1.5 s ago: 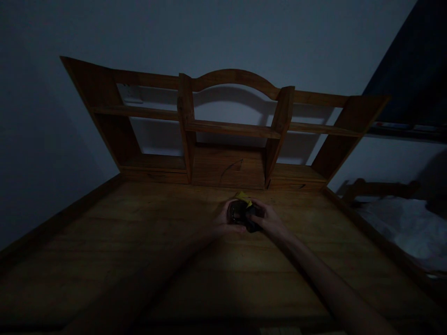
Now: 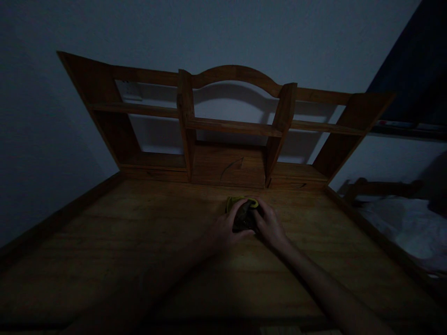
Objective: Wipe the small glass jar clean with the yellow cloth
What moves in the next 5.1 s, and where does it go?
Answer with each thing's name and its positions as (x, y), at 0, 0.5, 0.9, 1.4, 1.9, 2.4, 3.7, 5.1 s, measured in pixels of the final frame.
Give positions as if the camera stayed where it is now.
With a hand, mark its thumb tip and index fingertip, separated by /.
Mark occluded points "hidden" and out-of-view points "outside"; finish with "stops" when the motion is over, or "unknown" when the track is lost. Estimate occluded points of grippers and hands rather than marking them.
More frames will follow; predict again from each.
small glass jar: (242, 217) (237, 205) (238, 206) (243, 218) (242, 218) (233, 209) (236, 215) (232, 197)
yellow cloth with dark backing: (250, 208) (252, 217) (252, 217) (253, 216) (253, 214) (247, 221) (251, 220) (248, 218)
left hand: (252, 233)/(247, 200) (246, 218)/(235, 191) (247, 220)/(236, 192) (249, 232)/(246, 201) (250, 236)/(242, 202) (243, 219)/(235, 199) (247, 226)/(244, 204) (238, 207)/(225, 188)
right hand: (252, 208)/(246, 200) (253, 202)/(247, 206) (252, 207)/(247, 202) (249, 213)/(243, 202) (251, 212)/(247, 211) (253, 207)/(247, 207) (248, 214)/(243, 206) (249, 204)/(250, 203)

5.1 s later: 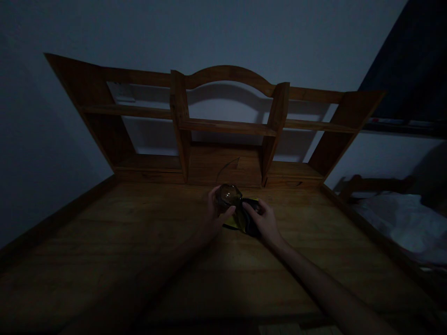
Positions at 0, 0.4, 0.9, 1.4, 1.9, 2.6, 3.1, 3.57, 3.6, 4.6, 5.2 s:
small glass jar: (228, 197) (234, 204) (236, 219) stops
left hand: (233, 207)/(221, 188) (241, 220)/(229, 189) (241, 232)/(243, 201) (241, 231)/(242, 201) (243, 232)/(241, 198) (243, 231)/(239, 199) (243, 232)/(240, 200) stops
right hand: (245, 204)/(245, 203) (246, 203)/(247, 203) (245, 213)/(241, 201) (246, 210)/(239, 199) (247, 208)/(241, 197) (245, 209)/(239, 198) (245, 213)/(239, 200) stops

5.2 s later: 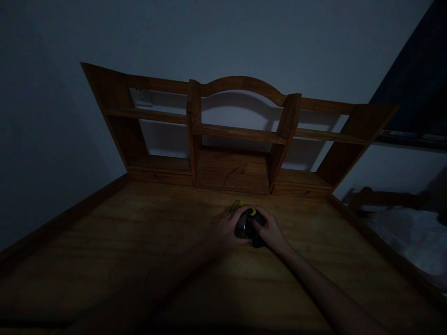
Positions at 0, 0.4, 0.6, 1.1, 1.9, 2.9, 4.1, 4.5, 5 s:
small glass jar: (243, 224) (243, 222) (244, 225) (241, 216) (245, 223) (236, 214) (234, 211) (236, 215) (237, 215)
yellow cloth with dark backing: (256, 228) (256, 227) (256, 227) (260, 224) (258, 225) (246, 208) (245, 204) (246, 206) (247, 208)
left hand: (251, 241)/(250, 207) (252, 240)/(248, 207) (254, 243)/(250, 208) (253, 233)/(243, 200) (247, 234)/(252, 209) (241, 221)/(238, 199) (238, 218)/(234, 196) (237, 219)/(240, 200) (240, 225)/(239, 202)
right hand: (252, 219)/(246, 208) (251, 220)/(247, 208) (253, 218)/(248, 210) (252, 212)/(251, 209) (254, 216)/(253, 213) (249, 226)/(248, 214) (245, 227)/(239, 215) (239, 232)/(234, 219) (240, 231)/(236, 217)

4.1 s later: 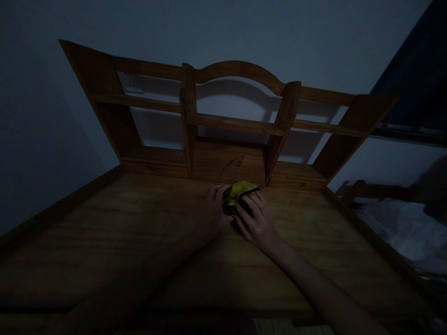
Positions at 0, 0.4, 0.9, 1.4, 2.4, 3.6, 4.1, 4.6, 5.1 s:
yellow cloth with dark backing: (240, 195) (242, 197) (242, 199) (244, 203) (263, 204) (247, 206) (249, 202) (248, 207) (247, 215)
left hand: (233, 209)/(230, 188) (232, 210)/(236, 191) (236, 216)/(235, 194) (237, 221)/(236, 198) (240, 214)/(234, 193) (235, 213)/(235, 191) (229, 209)/(238, 191) stops
right hand: (240, 217)/(234, 205) (234, 223)/(229, 210) (235, 221)/(231, 208) (233, 221)/(234, 213) (266, 192)/(274, 184) (241, 224)/(231, 213) (238, 221)/(231, 203) (239, 230)/(229, 210) (242, 211)/(236, 209)

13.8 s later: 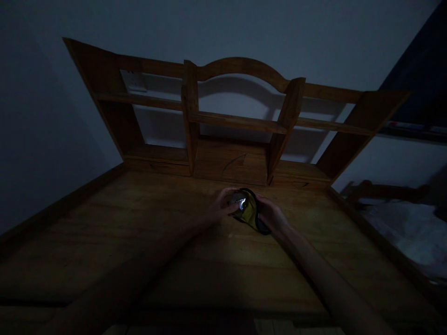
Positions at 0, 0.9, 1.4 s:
small glass jar: (237, 203) (230, 194) (230, 202)
left hand: (238, 206)/(237, 191) (227, 189)/(227, 181) (229, 188)/(239, 192)
right hand: (256, 197)/(250, 194) (255, 198)/(251, 196) (236, 222)/(226, 210)

